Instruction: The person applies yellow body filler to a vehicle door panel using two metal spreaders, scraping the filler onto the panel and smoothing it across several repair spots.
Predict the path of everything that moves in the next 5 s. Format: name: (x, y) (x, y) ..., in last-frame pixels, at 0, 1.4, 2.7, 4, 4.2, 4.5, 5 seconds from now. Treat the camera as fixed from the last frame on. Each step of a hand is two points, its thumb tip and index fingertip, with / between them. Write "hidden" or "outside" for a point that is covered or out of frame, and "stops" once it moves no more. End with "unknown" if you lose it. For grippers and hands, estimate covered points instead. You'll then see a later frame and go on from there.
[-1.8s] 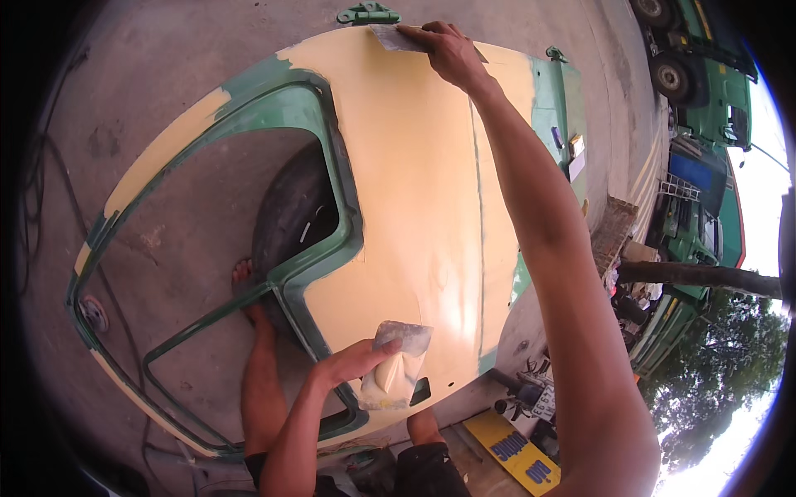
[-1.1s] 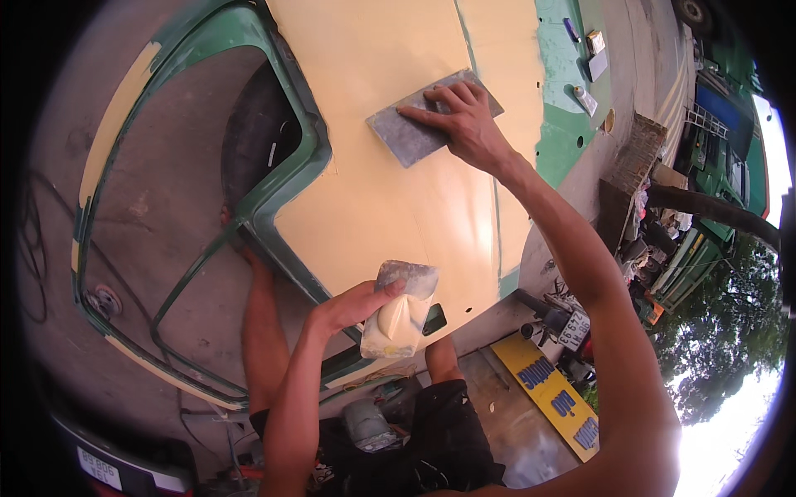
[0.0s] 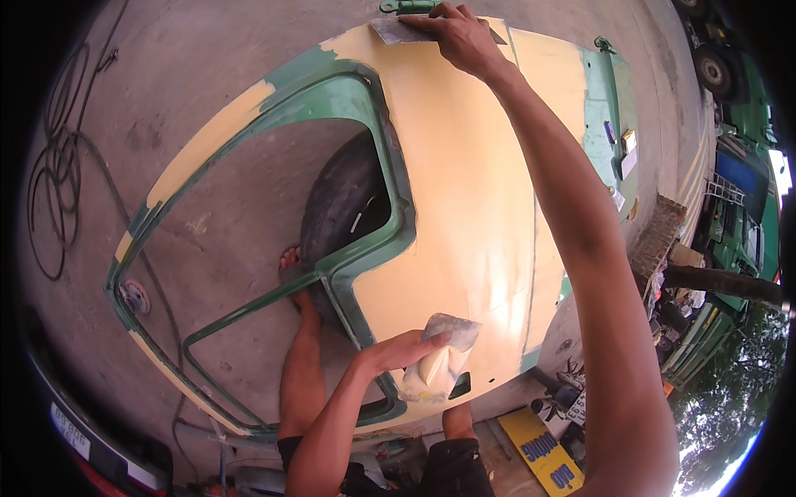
metal spreader with yellow filler mound: (440, 358) (436, 326) (433, 310) (425, 331) (442, 338) (444, 337) (471, 320)
gray rectangular metal spreader: (429, 31) (537, 311) (402, 31) (484, 369) (541, 331) (518, 333) (501, 324)
left hand: (451, 335)/(447, 348) (411, 301)/(425, 291) (408, 290)/(428, 293) (406, 307)/(411, 296) (421, 313)/(431, 303) (425, 311)/(431, 299) (461, 339)/(478, 315)
right hand: (448, 27)/(406, 16) (532, 323)/(532, 301) (431, 27)/(397, 19) (487, 372)/(471, 358) (526, 347)/(525, 329) (512, 344)/(495, 334) (514, 305)/(495, 301)

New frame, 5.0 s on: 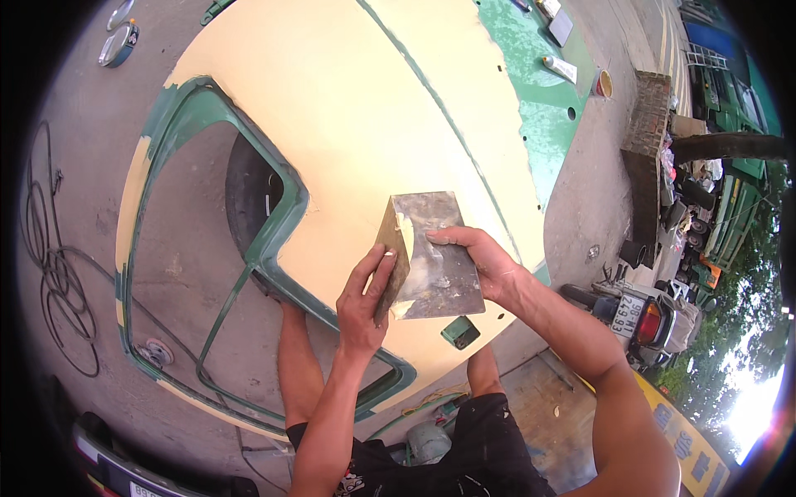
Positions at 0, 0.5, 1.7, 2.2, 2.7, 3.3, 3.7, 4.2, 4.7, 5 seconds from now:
metal spreader with yellow filler mound: (391, 261) (399, 266) (412, 283) (443, 336) (439, 350) (437, 347) (421, 331) (419, 327) (435, 346) (435, 357)
gray rectangular metal spreader: (435, 255) outside (300, 13) (422, 150) (478, 267) (431, 104) outside (294, 27) (464, 201) (496, 265)
left hand: (390, 286)/(391, 253) (370, 257)/(397, 260) (397, 269)/(413, 274) (436, 321)/(440, 332) (429, 331)/(430, 342) (433, 323)/(433, 335) (412, 310)/(422, 323) (410, 301)/(420, 325) (430, 326)/(432, 337) (426, 337)/(424, 343)
right hand: (438, 227)/(421, 230) outside outside/(296, 3) (440, 145)/(395, 142) (484, 275)/(460, 266) (458, 106)/(412, 96) outside outside (486, 201)/(450, 200) (510, 268)/(485, 265)

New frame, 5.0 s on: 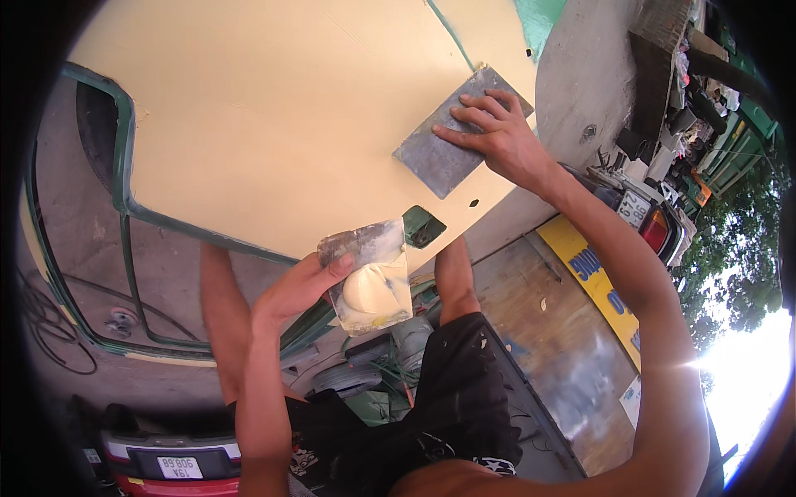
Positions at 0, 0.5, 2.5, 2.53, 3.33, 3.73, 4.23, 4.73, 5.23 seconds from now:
metal spreader with yellow filler mound: (369, 277) (385, 232) (557, 379) (553, 376) (335, 328) (341, 325) (364, 329) stops
gray rectangular metal spreader: (460, 130) (497, 189) (597, 300) (598, 286) (178, 129) (192, 142) (367, 234) (202, 148) (170, 145)
left hand: (347, 253)/(357, 252) (329, 212)/(335, 178) (512, 401)/(585, 385) (510, 401)/(576, 385) (287, 340)/(316, 311) (296, 333)/(326, 305) (326, 323)/(350, 306) (319, 319)/(348, 302) (319, 321)/(348, 303)
right hand: (483, 135)/(442, 130) (509, 194)/(483, 182) (626, 288)/(592, 271) (629, 274)/(593, 254) (186, 126)/(152, 150) (199, 135)/(166, 156) (371, 240)/(339, 236) (212, 145)/(174, 163) (171, 145)/(147, 152)

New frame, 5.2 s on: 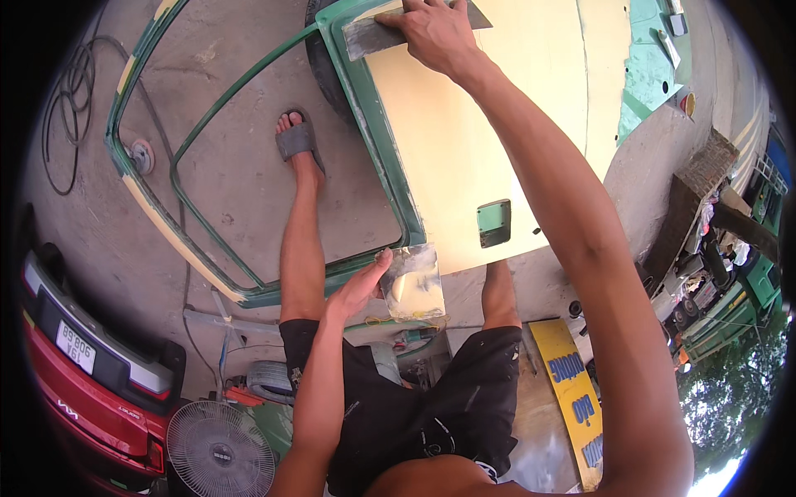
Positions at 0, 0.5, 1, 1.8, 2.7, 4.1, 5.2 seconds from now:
metal spreader with yellow filler mound: (410, 282) (405, 287) (407, 279) (409, 276) (407, 274) (408, 269) (347, 241)
gray rectangular metal spreader: (412, 26) (445, 182) (490, 172) (441, 44) outside (573, 3) (461, 234)
left hand: (384, 251)/(404, 261) (380, 254)/(398, 263) (376, 245)/(398, 252) (377, 245)/(399, 255) (378, 246)/(397, 253) (378, 237)/(396, 245) (289, 213)/(310, 197)
right hand: (416, 26)/(387, 14) (448, 191)/(420, 166) (486, 177)/(461, 159) (449, 45)/(417, 37) (510, 5)/outside (592, 30)/outside (459, 243)/(437, 224)

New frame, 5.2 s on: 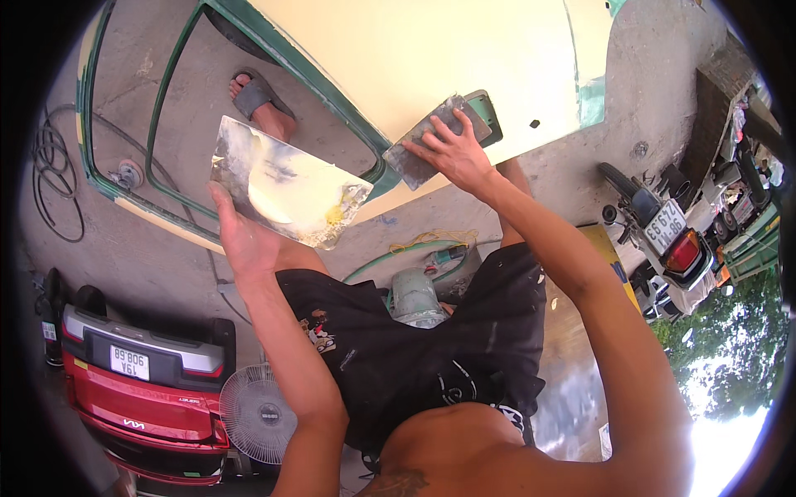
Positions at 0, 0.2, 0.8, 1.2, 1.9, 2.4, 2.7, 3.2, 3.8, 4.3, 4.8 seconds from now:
metal spreader with yellow filler mound: (286, 184) (297, 174) (288, 149) (520, 98) (637, 234) (608, 173) (643, 225) (553, 164) (511, 138) (547, 199) (279, 204)
gray rectangular metal spreader: (437, 142) (468, 145) (578, 125) (682, 121) (673, 168) (621, 192) (617, 236) (654, 245) (628, 345) (603, 108) hidden
left hand: (213, 180)/(242, 154) (220, 166)/(248, 138) (209, 142)/(241, 112) (443, 24)/(474, 18) (644, 149)/(645, 152) (610, 111)/(635, 121) (637, 164)/(667, 162) (559, 90)/(602, 109) (520, 94)/(537, 95) (549, 141)/(572, 155) (297, 34)/(317, 22)
right hand: (438, 153)/(404, 138) (464, 152)/(440, 133) outside (703, 140)/(682, 103) (676, 159)/(652, 140) (664, 180)/(610, 124) (650, 197)/(596, 145) (674, 209)/(636, 142) (670, 291)/(641, 187) (660, 111)/(579, 71) (761, 239)/(728, 143)

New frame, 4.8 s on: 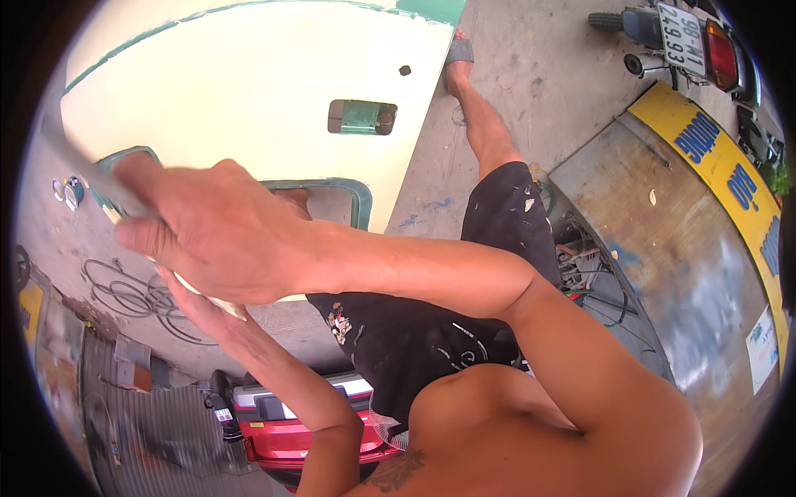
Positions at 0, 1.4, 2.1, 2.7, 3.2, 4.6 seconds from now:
metal spreader with yellow filler mound: (205, 293) (237, 309) (235, 299) (213, 305) (234, 231) (222, 233)
gray rectangular metal spreader: (99, 178) (321, 172) (197, 188) (195, 215) (186, 136) (116, 113)
left hand: (168, 263)/(177, 239) (213, 336)/(213, 310) (219, 327)/(220, 304) (203, 319)/(201, 301) (214, 246)/(211, 228) (208, 245)/(203, 229)
right hand: (130, 242)/(144, 189) (308, 174)/(330, 162) (179, 189)/(192, 177) (183, 224)/(193, 202) (165, 134)/(174, 126) (102, 127)/(107, 111)

